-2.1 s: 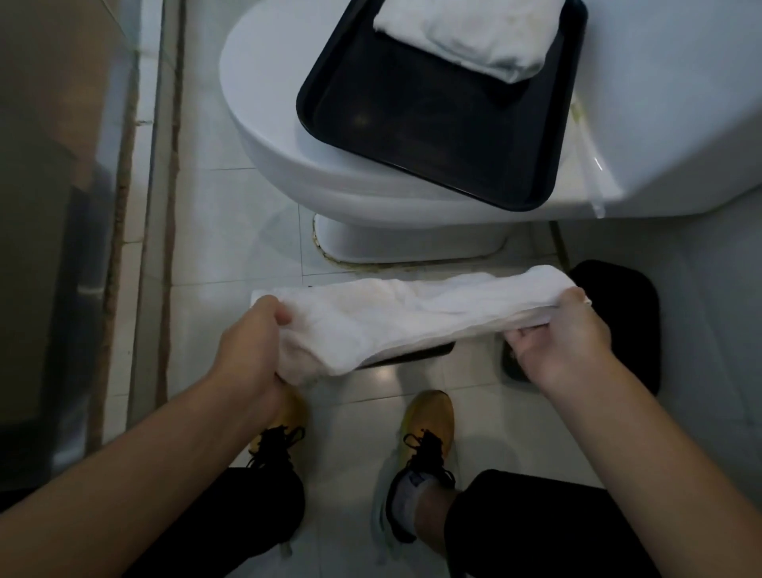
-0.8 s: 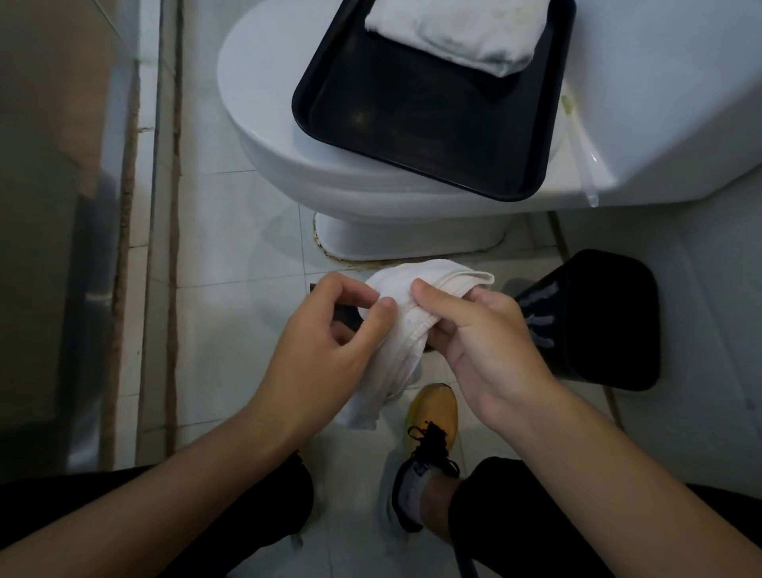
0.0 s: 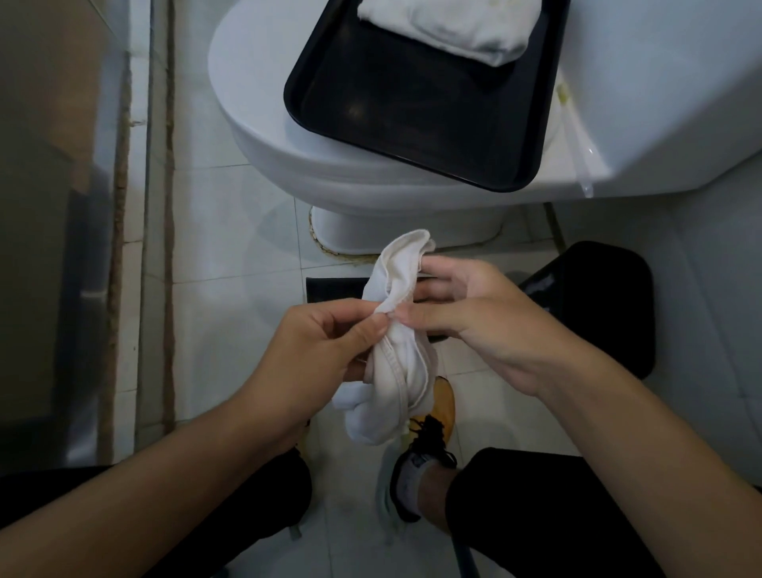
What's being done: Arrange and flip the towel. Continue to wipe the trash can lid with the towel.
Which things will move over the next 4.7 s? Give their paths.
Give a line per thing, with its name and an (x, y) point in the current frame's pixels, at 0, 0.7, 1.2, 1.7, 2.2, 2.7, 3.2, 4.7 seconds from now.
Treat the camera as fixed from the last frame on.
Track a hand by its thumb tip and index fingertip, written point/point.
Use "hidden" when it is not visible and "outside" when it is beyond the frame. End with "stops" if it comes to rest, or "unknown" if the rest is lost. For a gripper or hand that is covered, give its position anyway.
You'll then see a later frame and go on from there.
white towel: (393, 340) (390, 346) (394, 344) (387, 318) (393, 306) (376, 297) (409, 292) (458, 312)
left hand: (382, 322)/(402, 320) (384, 317)/(392, 320) (387, 314)/(392, 316) (288, 273)/(312, 292) (247, 230)/(242, 238) (268, 214)/(272, 233) (289, 283)/(276, 273) (265, 256)/(278, 284)
right hand: (397, 316)/(384, 276) (399, 332)/(373, 286) (410, 319)/(380, 270) (494, 270)/(458, 247) (558, 289)/(517, 270) (502, 342)/(486, 285) (527, 265)/(530, 283) (460, 301)/(451, 298)

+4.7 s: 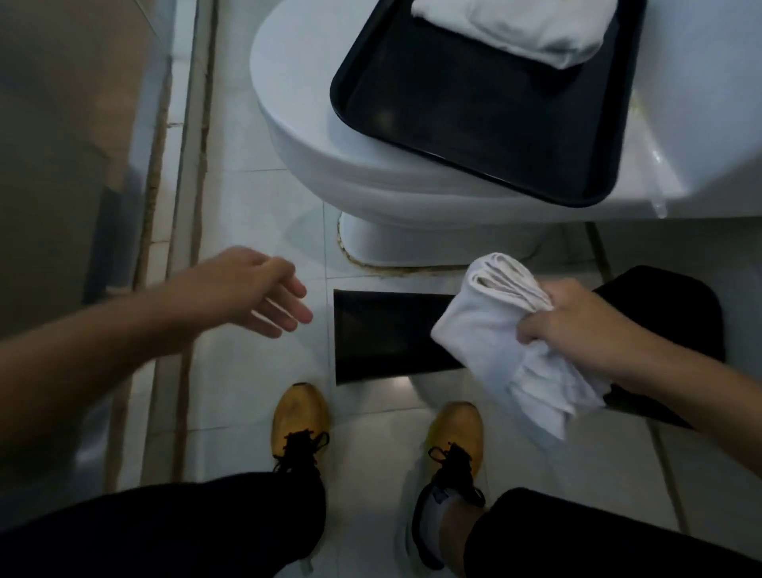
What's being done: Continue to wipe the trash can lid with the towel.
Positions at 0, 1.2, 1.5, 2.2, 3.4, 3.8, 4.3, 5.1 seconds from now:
white towel: (512, 343) (377, 335) (421, 321) (472, 333) (461, 336) (447, 360) (407, 340) (419, 317)
plain black trash can (lid piece): (399, 334) (411, 327) (394, 329) (401, 343) (408, 361) (397, 365) (396, 373) (404, 356)
left hand: (297, 266)/(308, 298) (348, 331)/(353, 336) (339, 314)/(350, 334) (338, 333)/(350, 350) (345, 323)/(361, 333) (338, 347)/(345, 361) (337, 361)/(341, 374) (346, 323)/(352, 341)
right hand: (513, 329)/(505, 327) (384, 346)/(385, 324) (425, 330)/(432, 308) (468, 335)/(479, 328) (467, 328)/(470, 318) (452, 355)/(453, 351) (397, 322)/(412, 322) (405, 303)/(416, 308)

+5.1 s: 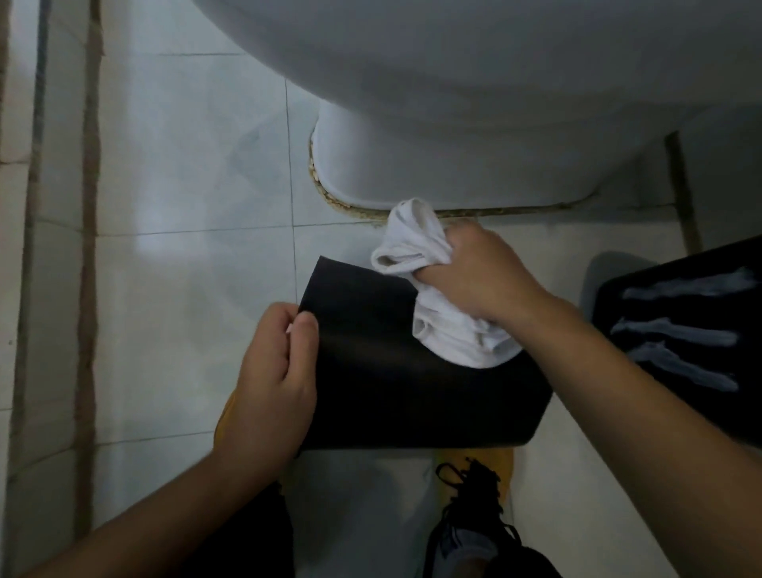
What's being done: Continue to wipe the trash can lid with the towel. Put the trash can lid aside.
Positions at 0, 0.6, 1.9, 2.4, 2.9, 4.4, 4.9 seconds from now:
white towel: (435, 292) (468, 274) (383, 326) (565, 362) (572, 353) (566, 350) (594, 374)
plain black trash can (lid piece): (411, 364) (416, 301) (424, 374) (368, 328) (346, 293) hidden (54, 311)
left hand: (307, 309)/(320, 340) (319, 309)/(352, 337) (328, 310)/(353, 322) (239, 290)/(253, 296) (230, 254)/(261, 327) unknown
right hand: (411, 268)/(430, 277) (453, 254)/(474, 262) (388, 327)/(379, 291) (552, 335)/(565, 346) (548, 333)/(569, 326) (572, 331)/(540, 297) (629, 343)/(582, 320)

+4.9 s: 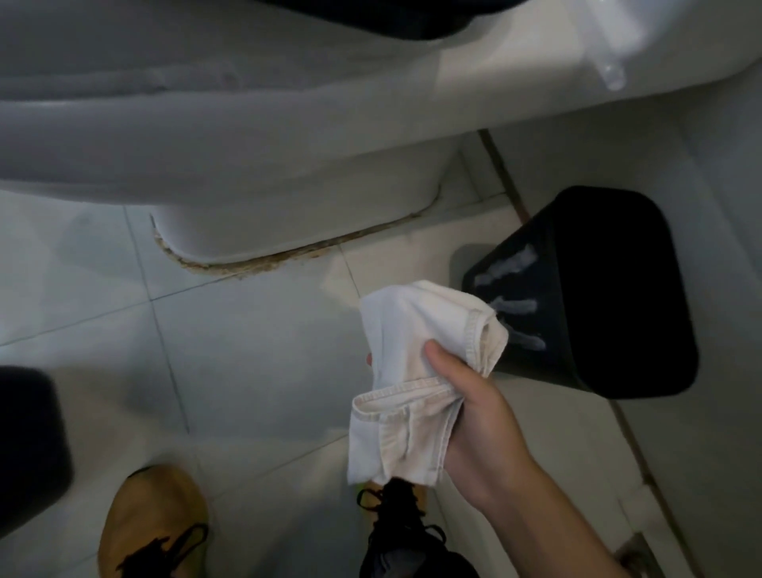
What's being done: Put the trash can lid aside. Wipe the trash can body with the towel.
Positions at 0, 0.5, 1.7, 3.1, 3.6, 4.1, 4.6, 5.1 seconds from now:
white towel: (417, 375) (415, 432) (427, 426) (237, 364) (232, 401) (254, 380) (259, 343) (243, 394)
black trash can body with white smears: (589, 296) (589, 296) (357, 324) (329, 374) (329, 377) (326, 372) stops
right hand: (425, 344)/(408, 327) (435, 381)/(413, 368) (402, 494)/(418, 405) (243, 369)/(236, 336) (240, 408)/(228, 380) (240, 384)/(230, 349) (244, 318)/(258, 297) (247, 401)/(242, 371)

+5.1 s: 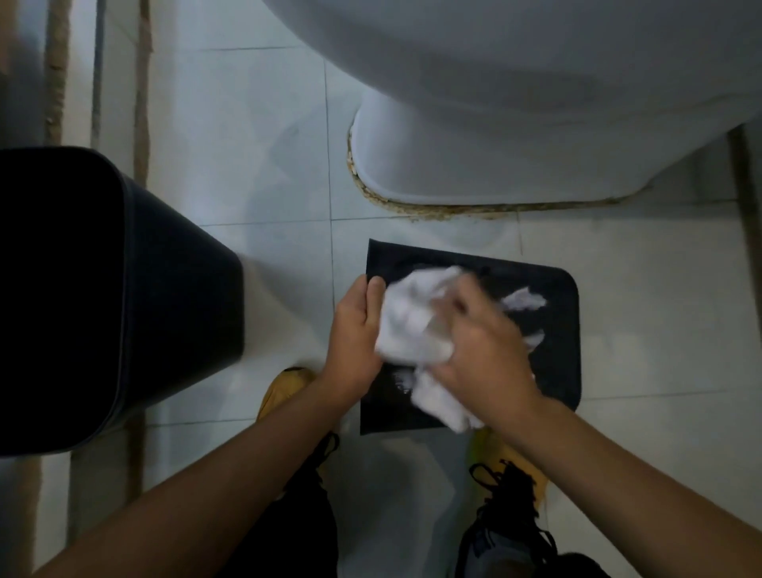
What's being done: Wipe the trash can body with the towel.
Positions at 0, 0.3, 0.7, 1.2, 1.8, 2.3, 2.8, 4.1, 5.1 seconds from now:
white towel: (423, 334) (459, 325) (451, 346) (515, 326) (478, 287) (468, 275) (513, 309) (424, 336) (483, 326)
black trash can body with white smears: (470, 337) (470, 339) (469, 344) (463, 338) (455, 327) (453, 325) stops
left hand: (375, 284)/(384, 311) (378, 281)/(391, 303) (375, 281)/(389, 304) (375, 277)/(390, 297) (375, 258)/(384, 288) (375, 257)/(385, 287) (372, 255)/(381, 285) (372, 258)/(377, 288) (364, 310)/(386, 331)
right hand: (425, 341)/(426, 311) (462, 317)/(476, 294) (462, 338)/(459, 319) (530, 316)/(539, 303) (486, 259)/(497, 243) (471, 268)/(488, 240) (518, 292)/(532, 282) (417, 347)/(414, 321) (451, 331)/(486, 277)

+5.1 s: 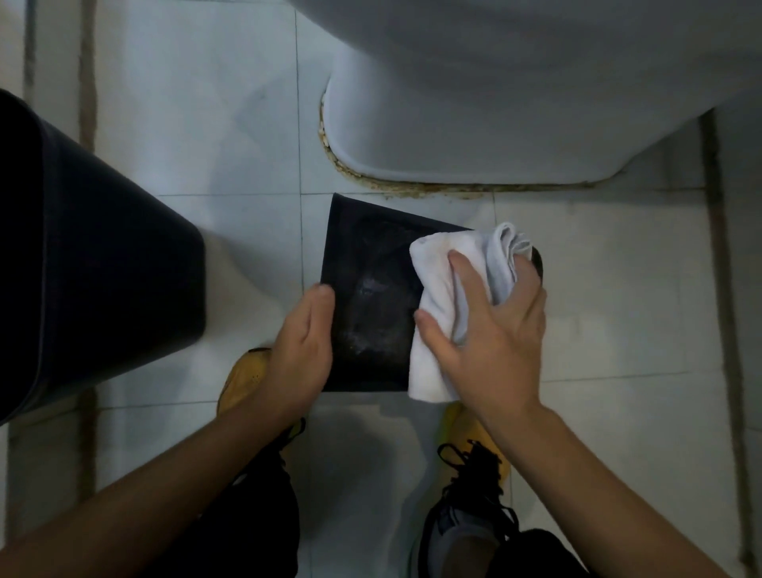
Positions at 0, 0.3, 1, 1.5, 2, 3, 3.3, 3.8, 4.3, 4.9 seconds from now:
white towel: (452, 304) (368, 331) (359, 315) (381, 272) (397, 252) (363, 320) (379, 253) (371, 320) (389, 225) (372, 226)
left hand: (329, 285)/(353, 309) (326, 308)/(347, 311) (321, 299)/(342, 307) (322, 294)/(337, 322) (322, 294)/(341, 327) (317, 300)/(343, 306) (315, 290)/(348, 303) (315, 292)/(335, 326) (317, 294)/(346, 315) (313, 296)/(347, 302)
right hand: (420, 309)/(458, 254) (347, 356)/(349, 300) (338, 331)/(350, 280) (359, 277)/(384, 235) (386, 255)/(406, 213) (341, 380)/(354, 273) (345, 282)/(383, 197) (332, 367)/(371, 271) (352, 230)/(412, 178) (329, 240)/(387, 189)

